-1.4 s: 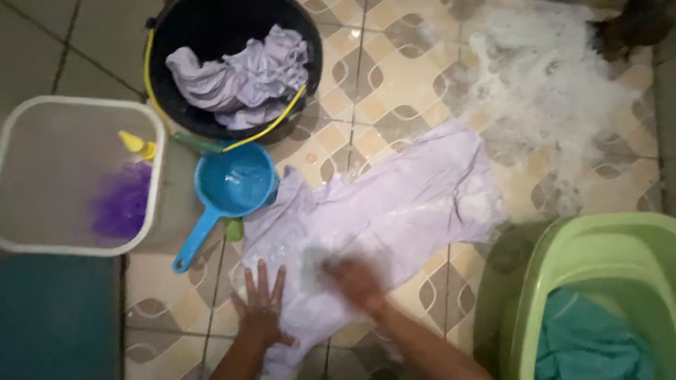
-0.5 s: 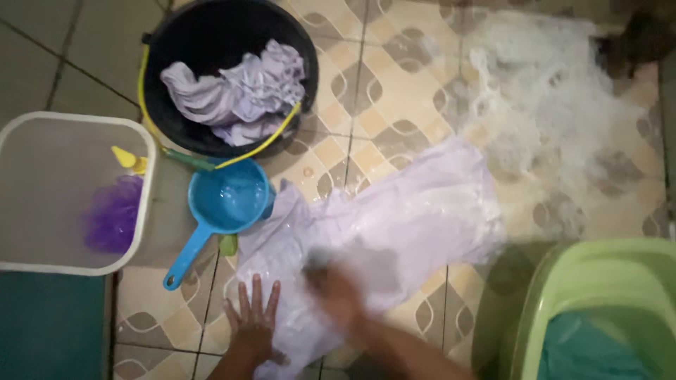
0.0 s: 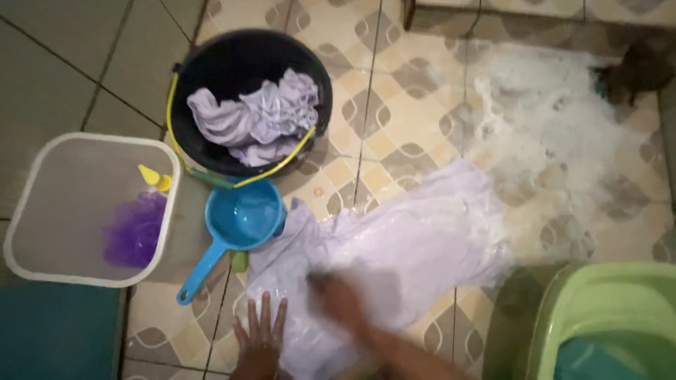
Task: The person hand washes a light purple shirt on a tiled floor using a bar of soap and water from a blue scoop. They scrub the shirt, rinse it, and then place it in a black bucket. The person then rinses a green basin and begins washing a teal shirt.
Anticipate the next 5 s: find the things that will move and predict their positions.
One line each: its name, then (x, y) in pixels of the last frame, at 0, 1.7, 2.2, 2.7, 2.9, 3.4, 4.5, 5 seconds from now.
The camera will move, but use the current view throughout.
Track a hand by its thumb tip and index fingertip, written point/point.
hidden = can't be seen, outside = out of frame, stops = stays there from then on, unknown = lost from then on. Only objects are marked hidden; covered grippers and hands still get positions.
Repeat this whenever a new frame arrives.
light purple shirt with orange badge: (375, 262) (372, 269) (371, 277) (373, 269) (366, 265) (366, 265) (365, 281) (368, 285)
black scrub brush: (318, 281) (321, 274) (387, 272) (466, 264) (436, 237) (399, 216) (491, 253) (499, 237)
left hand: (281, 344)/(280, 299) outside/(274, 308) (325, 368)/(318, 284) (326, 362)/(316, 276) (329, 360)/(317, 274) (327, 358)/(310, 276) (313, 373)/(290, 358) (279, 357)/(275, 351)
right hand: (352, 256)/(355, 253) (339, 260)/(344, 254) (397, 279)/(401, 268) (446, 270)/(450, 263) (430, 255)/(433, 241) (389, 229)/(394, 228) (479, 260)/(499, 259) (493, 246)/(511, 241)

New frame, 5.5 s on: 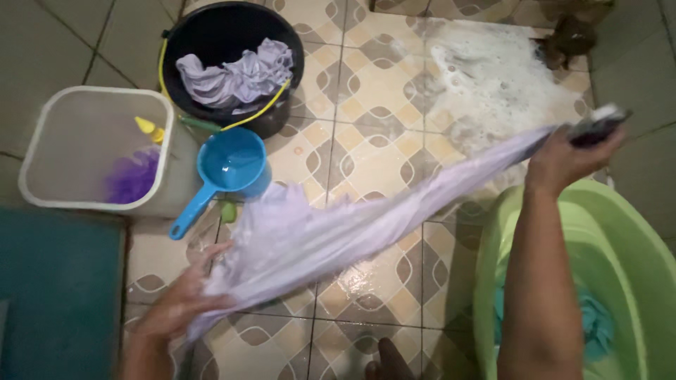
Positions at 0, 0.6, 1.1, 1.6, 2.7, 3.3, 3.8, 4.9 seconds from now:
light purple shirt with orange badge: (343, 232) (332, 231) (331, 234) (341, 213) (333, 225) (314, 208) (318, 214) (316, 209)
black scrub brush: (597, 129) (449, 176) (451, 168) (449, 141) (384, 163) (347, 201) (343, 199) (317, 291)
left hand: (222, 290)/(222, 251) (340, 309)/(346, 283) (355, 295)/(361, 285) (235, 237)/(232, 232) (302, 296)/(287, 227) (250, 224)/(244, 221) (233, 210)/(230, 211) (294, 277)/(248, 238)
right hand: (567, 128)/(619, 118) (439, 185)/(450, 181) (434, 175)/(449, 176) (437, 147)/(450, 141) (374, 172)/(392, 160) (336, 213)/(338, 186) (345, 213)/(331, 195) (362, 203)/(363, 196)

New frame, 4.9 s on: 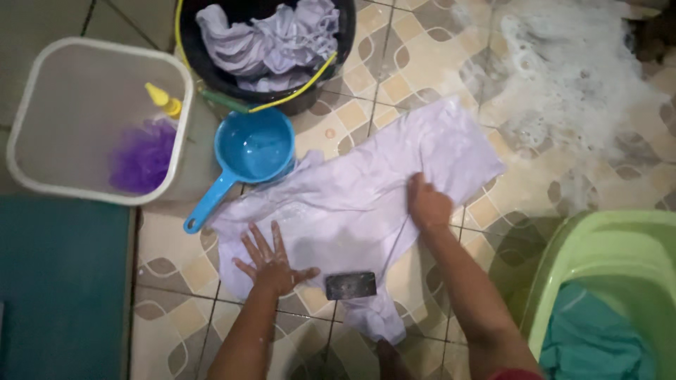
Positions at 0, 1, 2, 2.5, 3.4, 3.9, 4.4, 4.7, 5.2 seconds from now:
light purple shirt with orange badge: (354, 209) (358, 196) (341, 227) (341, 227) (341, 227) (355, 229) (357, 226) (360, 216) (358, 212)
black scrub brush: (351, 285) (351, 285) (351, 285) (333, 283) (389, 215) (384, 224) (423, 208) (329, 256) (348, 229)
green bar of soap: hidden hidden (261, 240) (247, 243) stops
blue plastic water scoop: (254, 148) (254, 148) (254, 148) (254, 141) (260, 152) (249, 175) stops
left hand: (318, 273)/(270, 224) (308, 271)/(264, 209) (291, 238)/(278, 229) (235, 178)/(227, 189) (254, 201)/(233, 191) (336, 296)/(299, 239) (324, 296)/(293, 243) (313, 276)/(287, 237) (311, 282)/(267, 236)
right hand: (398, 198)/(399, 189) (384, 210)/(387, 211) (285, 251)/(281, 228) (329, 298)/(327, 265) (385, 205)/(383, 203) (375, 229)/(379, 221) (415, 215)/(422, 205) (356, 239)/(353, 230) (347, 238)/(351, 225)

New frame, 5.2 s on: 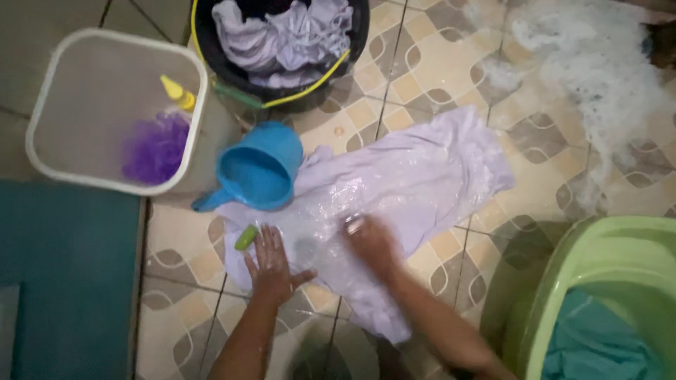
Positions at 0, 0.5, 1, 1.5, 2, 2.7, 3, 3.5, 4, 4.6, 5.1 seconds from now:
light purple shirt with orange badge: (364, 207) (358, 212) (356, 210) (354, 205) (357, 204) (372, 203) (366, 207) (373, 205) (382, 203) stops
black scrub brush: (353, 225) (371, 207) (398, 188) (390, 167) (419, 157) (325, 204) (444, 171) (477, 195) (502, 187) (520, 155) (509, 136)
left hand: (314, 276)/(272, 229) (309, 279)/(271, 229) (309, 283)/(267, 231) (307, 282)/(266, 231) (305, 282)/(267, 229) (308, 280)/(271, 226) (304, 284)/(267, 227) (306, 276)/(271, 220) (341, 233)/(329, 203) (333, 233)/(327, 201) (335, 230)/(326, 198)
right hand: (352, 234)/(356, 221) (360, 209)/(360, 199) (393, 189)/(400, 198) (382, 165)/(386, 167) (410, 154)/(414, 152) (343, 200)/(337, 187) (436, 173)/(437, 176) (467, 195)/(471, 190) (500, 192)/(496, 187) (501, 150)/(508, 145) (489, 128)/(493, 126)

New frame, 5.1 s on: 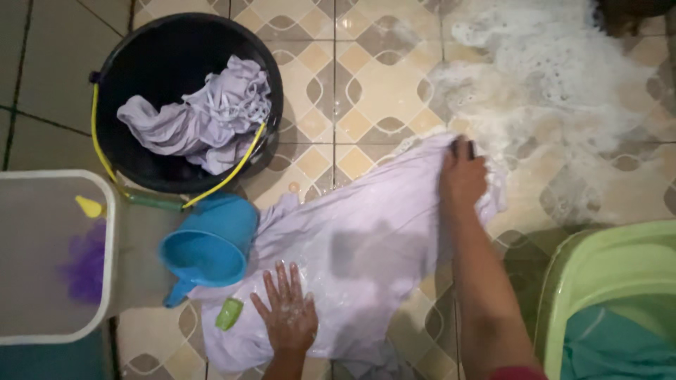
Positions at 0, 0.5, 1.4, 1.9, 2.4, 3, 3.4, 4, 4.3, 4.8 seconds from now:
light purple shirt with orange badge: (346, 253) (338, 250) (345, 267) (345, 268) (345, 268) (350, 263) (345, 256) (371, 305) (379, 251) (385, 249)
black scrub brush: (463, 151) (437, 145) (429, 216) (388, 243) (375, 261) (462, 228) (460, 226) (583, 154) (500, 137) (394, 223)
left hand: (309, 295)/(290, 264) (305, 295)/(286, 265) (304, 312)/(286, 282) (248, 317)/(245, 299) (208, 341)/(207, 325) (382, 359)/(390, 336) (336, 323)/(341, 307) (395, 370)/(378, 316) (325, 310)/(316, 285) (355, 345)/(350, 328)
right hand: (441, 148)/(447, 143) (415, 148)/(425, 138) (423, 226)/(427, 232) (379, 250)/(378, 246) (365, 274)/(373, 275) (434, 239)/(439, 228) (445, 243)/(450, 228) (535, 147)/(596, 133) (473, 146)/(513, 117) (386, 233)/(398, 223)

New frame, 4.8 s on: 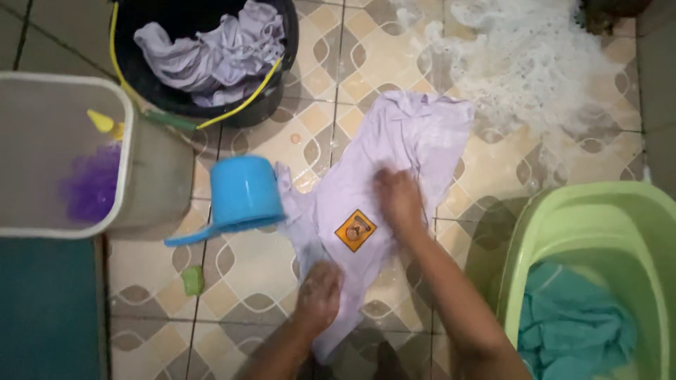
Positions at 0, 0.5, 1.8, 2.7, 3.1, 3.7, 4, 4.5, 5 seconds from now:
light purple shirt with orange badge: (375, 201) (371, 201) (365, 203) (363, 213) (363, 213) (361, 203) (361, 202) (367, 196) (381, 193)
black scrub brush: (386, 179) (344, 207) (349, 222) (350, 205) (302, 246) (331, 207) stops
left hand: (339, 288)/(336, 272) (336, 300)/(298, 241) (294, 218)/(291, 209) (251, 286)/(229, 268) (224, 276)/(220, 262) (293, 273)/(265, 243) (296, 278)/(254, 249) (333, 268)/(310, 236) (334, 269)/(323, 232)
right hand: (378, 187)/(389, 179) (360, 196)/(361, 188) (423, 105)/(433, 87) (337, 224)/(331, 206) (296, 251)/(299, 239) (281, 236)/(280, 227) (286, 225)/(282, 216) (382, 194)/(388, 195) (368, 187)/(368, 182)

